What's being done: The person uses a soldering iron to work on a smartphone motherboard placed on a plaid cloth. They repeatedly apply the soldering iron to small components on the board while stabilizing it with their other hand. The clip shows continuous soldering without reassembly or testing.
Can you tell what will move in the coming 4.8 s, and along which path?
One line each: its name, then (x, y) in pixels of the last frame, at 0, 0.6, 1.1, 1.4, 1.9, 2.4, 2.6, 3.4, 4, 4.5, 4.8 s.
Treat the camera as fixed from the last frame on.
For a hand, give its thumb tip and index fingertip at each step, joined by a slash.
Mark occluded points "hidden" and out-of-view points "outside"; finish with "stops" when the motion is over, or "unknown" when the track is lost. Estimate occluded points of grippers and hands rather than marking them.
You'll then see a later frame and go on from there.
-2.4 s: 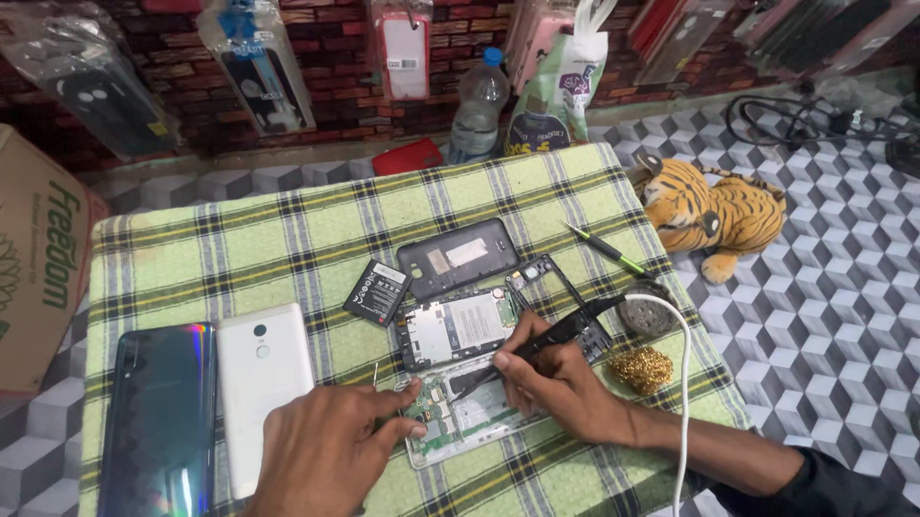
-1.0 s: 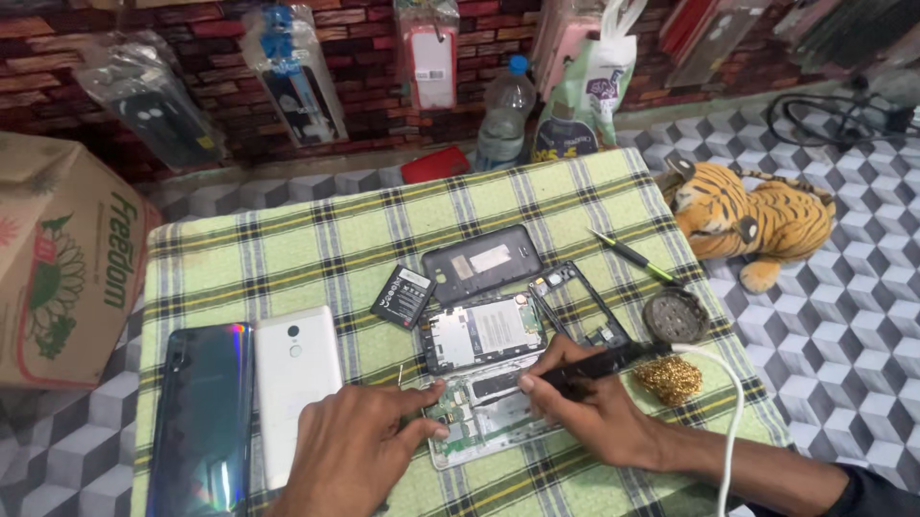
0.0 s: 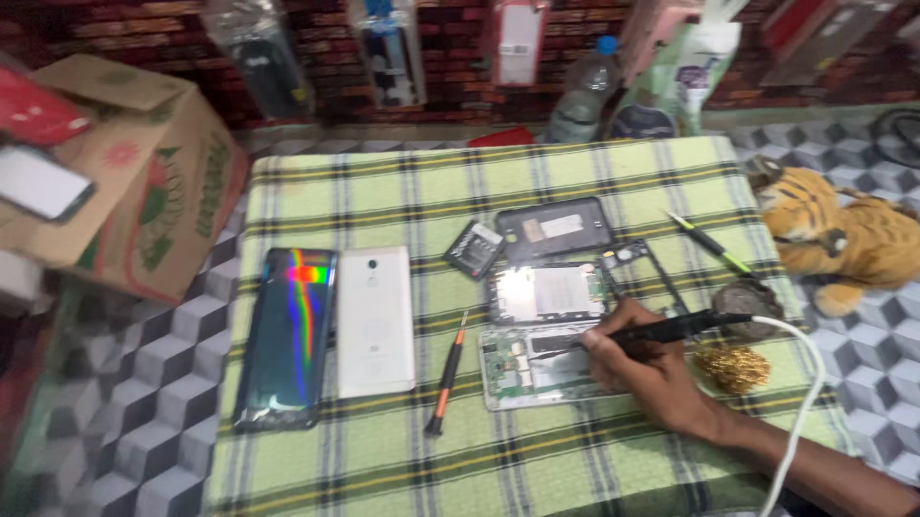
black soldering iron with white cord: (647, 332) (647, 335) (644, 342) (653, 352) (664, 369) (664, 376) (665, 373) (660, 382) stops
left hand: (488, 406)/(469, 338) (481, 441)/(461, 374) (496, 399)/(486, 354) (500, 405)/(496, 360) (497, 397)/(499, 370) (502, 387)/(504, 367) (506, 410)/(501, 366) stops
right hand: (593, 341)/(600, 346) (589, 344)/(603, 347) (587, 349)/(598, 353) (592, 355)/(602, 359) (597, 367)/(613, 374) (597, 379)/(607, 383) (596, 375)/(607, 382) (587, 383)/(606, 388) stops

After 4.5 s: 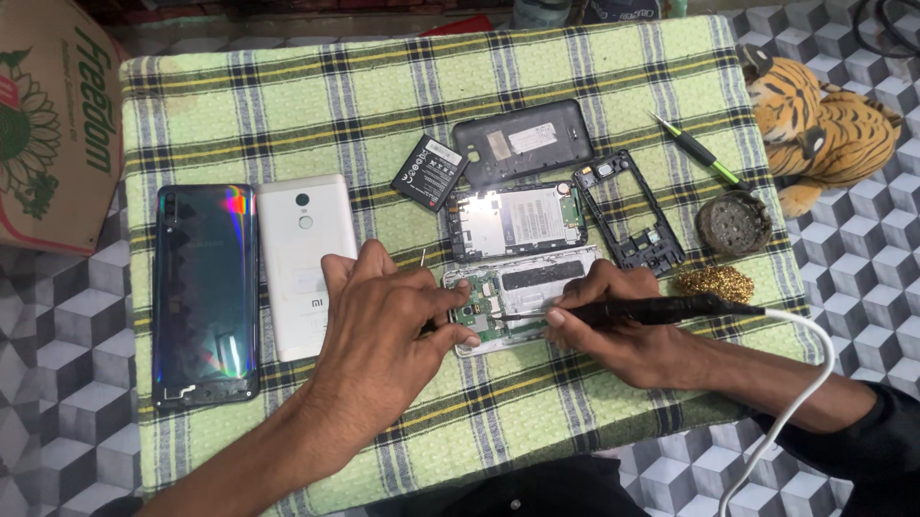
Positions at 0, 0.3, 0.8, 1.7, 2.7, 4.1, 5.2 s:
black soldering iron with white cord: (635, 309) (634, 308) (635, 310) (632, 315) (620, 269) (607, 264) (616, 269)
right hand: (559, 313)/(574, 315) (559, 312)/(575, 312) (559, 313)/(574, 316) (554, 319)/(573, 318) (557, 288)/(562, 287) (548, 291)/(552, 289) (552, 290)/(560, 291)

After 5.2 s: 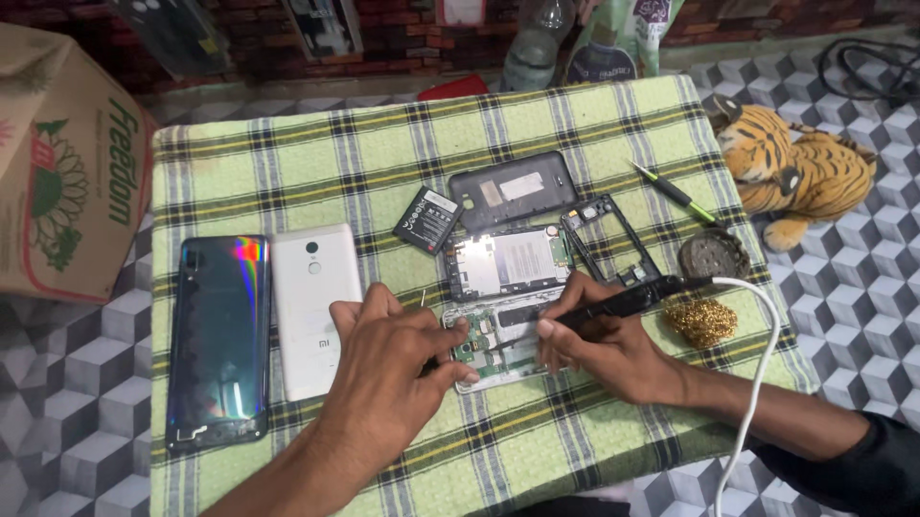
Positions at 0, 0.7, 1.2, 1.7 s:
black soldering iron with white cord: (609, 306) (603, 302) (607, 315) (620, 344)
left hand: (477, 384)/(467, 332) (477, 378)/(470, 334) (468, 356)/(467, 338) (466, 356)/(467, 339)
right hand: (550, 327)/(557, 328) (548, 328)/(553, 323) (544, 335)/(555, 333) (550, 353)/(561, 357)

